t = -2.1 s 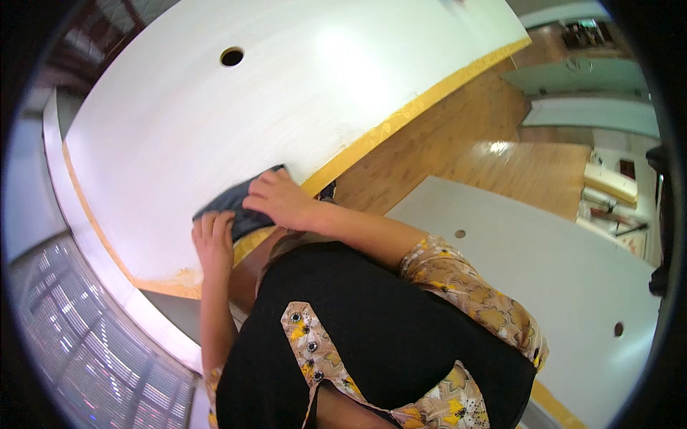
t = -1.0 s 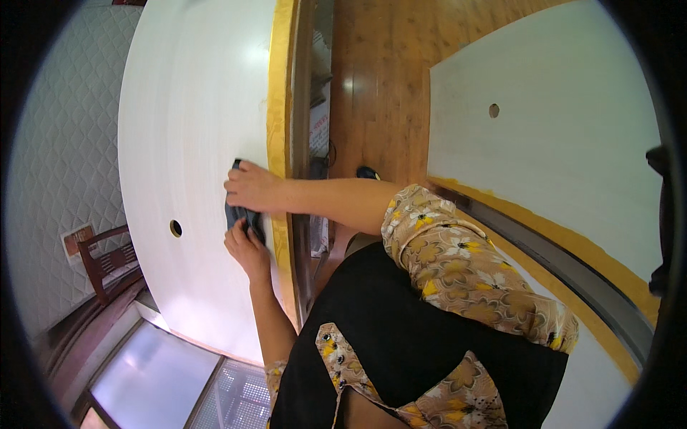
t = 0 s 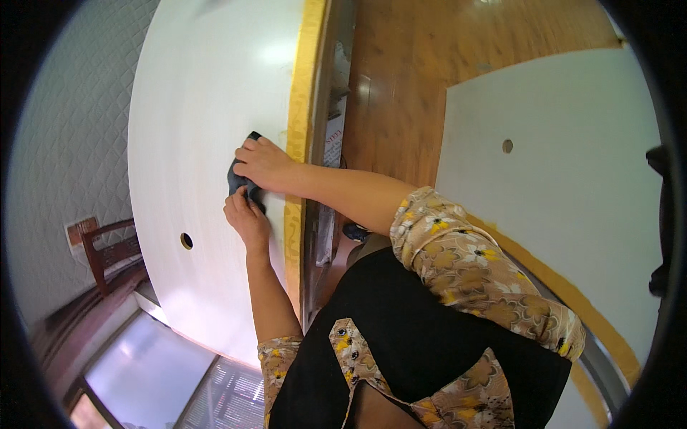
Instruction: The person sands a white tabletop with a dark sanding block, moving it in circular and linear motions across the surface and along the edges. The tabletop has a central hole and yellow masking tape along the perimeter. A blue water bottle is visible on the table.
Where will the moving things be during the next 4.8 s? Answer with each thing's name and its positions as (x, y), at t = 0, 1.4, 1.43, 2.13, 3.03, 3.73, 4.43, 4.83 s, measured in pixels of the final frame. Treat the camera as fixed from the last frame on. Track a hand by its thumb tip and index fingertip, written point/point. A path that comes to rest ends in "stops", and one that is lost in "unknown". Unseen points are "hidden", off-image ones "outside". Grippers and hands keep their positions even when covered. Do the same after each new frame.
dark gray folded cloth pad: (246, 174) (269, 289) (269, 289) (220, 247) (215, 273) (239, 299) (289, 308) (222, 273)
left hand: (250, 203)/(246, 190) (277, 300)/(268, 296) (278, 300)/(269, 297) (228, 251)/(216, 252) (224, 278)/(215, 279) (251, 305)/(242, 306) (300, 312)/(288, 312) (234, 281)/(222, 279)
right hand: (248, 178)/(244, 175) (276, 292)/(263, 294) (278, 293)/(264, 295) (227, 243)/(212, 250) (224, 268)/(211, 273) (249, 295)/(234, 302) (297, 303)/(278, 311) (234, 271)/(219, 273)

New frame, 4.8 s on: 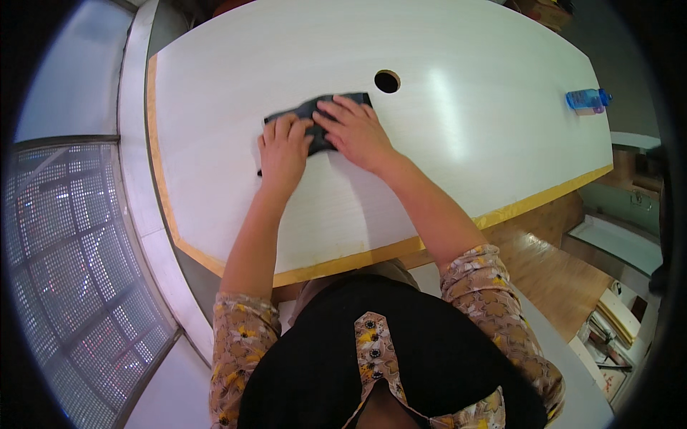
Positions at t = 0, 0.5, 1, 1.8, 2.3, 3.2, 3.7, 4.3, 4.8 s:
dark gray folded cloth pad: (318, 124) (337, 177) (338, 157) (359, 170) (327, 125) (412, 108) (429, 156) (436, 179) (442, 132)
left hand: (308, 143)/(308, 126) (325, 195)/(328, 178) (327, 186)/(329, 153) (350, 193)/(350, 161) (320, 152)/(317, 121) (407, 132)/(406, 101) (419, 182)/(422, 148) (425, 211)/(435, 183) (429, 164)/(434, 134)
right hand: (330, 142)/(319, 121) (349, 194)/(337, 171) (351, 184)/(342, 152) (378, 193)/(365, 164) (344, 150)/(331, 122) (425, 127)/(414, 104) (447, 171)/(436, 146) (456, 185)/(449, 172) (447, 156)/(445, 141)

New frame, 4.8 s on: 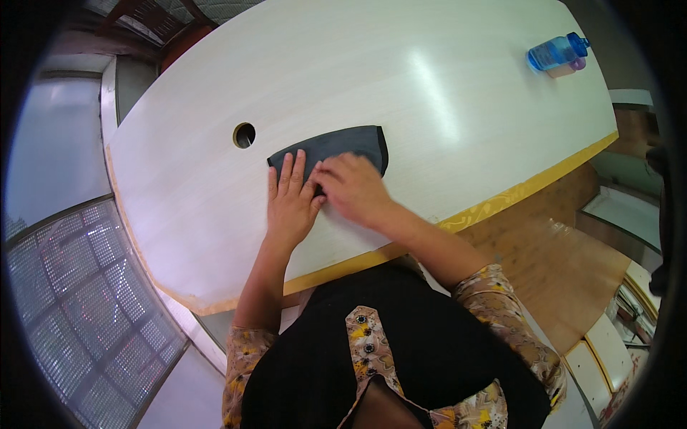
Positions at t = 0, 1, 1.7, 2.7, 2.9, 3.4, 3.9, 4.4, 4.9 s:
dark gray folded cloth pad: (327, 160) (323, 134) (325, 134) (339, 155) (340, 155) (340, 158) (334, 153) (313, 125) (305, 126)
left hand: (323, 196)/(320, 164) (313, 157)/(306, 126) unknown
right hand: (334, 186)/(322, 173) (342, 149)/(338, 122) (364, 118)/(366, 92) (371, 126)/(368, 115) (366, 167)/(366, 161) (384, 154)/(375, 132) (368, 154)/(361, 140) (324, 139)/(318, 126) (315, 137)/(307, 122)

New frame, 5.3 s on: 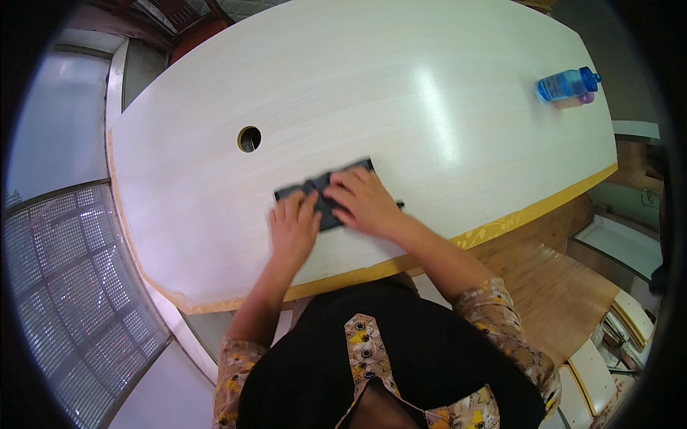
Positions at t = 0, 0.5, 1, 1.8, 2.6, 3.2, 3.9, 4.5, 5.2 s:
dark gray folded cloth pad: (325, 198) (311, 137) (321, 213) (313, 210) (349, 245) (253, 282) (275, 280) (321, 227) (248, 186)
left hand: (316, 214)/(314, 191) (299, 152)/(298, 130) (312, 224)/(312, 203) (303, 223)/(304, 211) (338, 257)/(337, 251) (253, 289)/(248, 287) (272, 287)/(270, 282) (310, 238)/(310, 231) (249, 206)/(244, 197)
right hand: (336, 211)/(328, 191) (321, 152)/(316, 134) (334, 223)/(325, 208) (331, 213)/(323, 208) (362, 248)/(359, 245) (268, 290)/(268, 288) (290, 286)/(287, 283) (332, 227)/(329, 225) (257, 194)/(256, 189)

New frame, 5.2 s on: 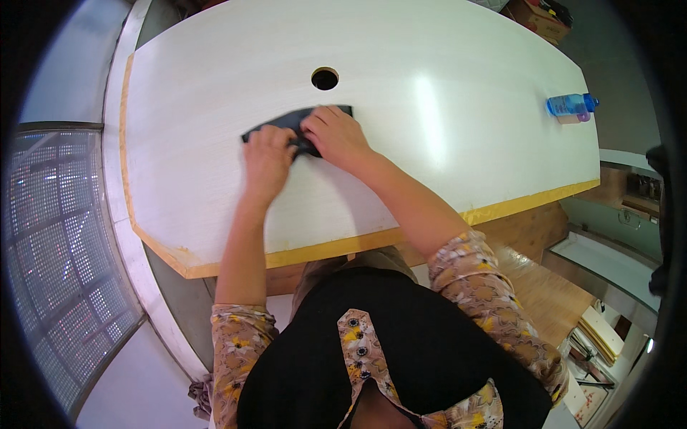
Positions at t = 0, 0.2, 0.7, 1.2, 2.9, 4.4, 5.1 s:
dark gray folded cloth pad: (298, 132) (337, 201) (302, 117) (342, 149) (390, 136) (410, 169) (418, 170)
left hand: (291, 154)/(290, 142) (330, 212)/(330, 202) (292, 132)/(291, 118) (333, 167)/(337, 149) (382, 146)/(386, 136) (404, 184)/(408, 161) (412, 183)/(417, 162)
right hand: (308, 141)/(308, 135) (349, 201)/(346, 195) (312, 128)/(309, 118) (357, 158)/(353, 148) (405, 144)/(403, 136) (425, 181)/(422, 164) (430, 179)/(429, 161)

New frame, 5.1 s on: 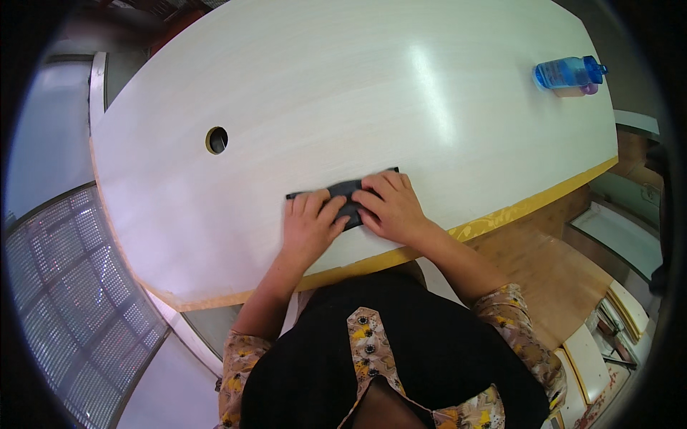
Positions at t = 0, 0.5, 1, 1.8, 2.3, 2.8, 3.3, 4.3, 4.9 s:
dark gray folded cloth pad: (345, 203) (339, 179) (302, 170) (225, 184) (220, 212) (213, 228) (307, 217) (232, 203) (355, 164)
left hand: (343, 216)/(341, 194) (337, 194)/(332, 168) (302, 185)/(293, 157) (226, 202)/(212, 178) (224, 222)/(208, 200) (217, 239)/(200, 217) (307, 235)/(296, 202) (237, 223)/(221, 198) (350, 185)/(349, 151)
right hand: (361, 209)/(353, 193) (353, 194)/(348, 169) (323, 192)/(312, 164) (241, 205)/(225, 182) (236, 225)/(216, 203) (228, 240)/(210, 218) (322, 235)/(311, 204) (245, 221)/(229, 194) (366, 186)/(358, 149)

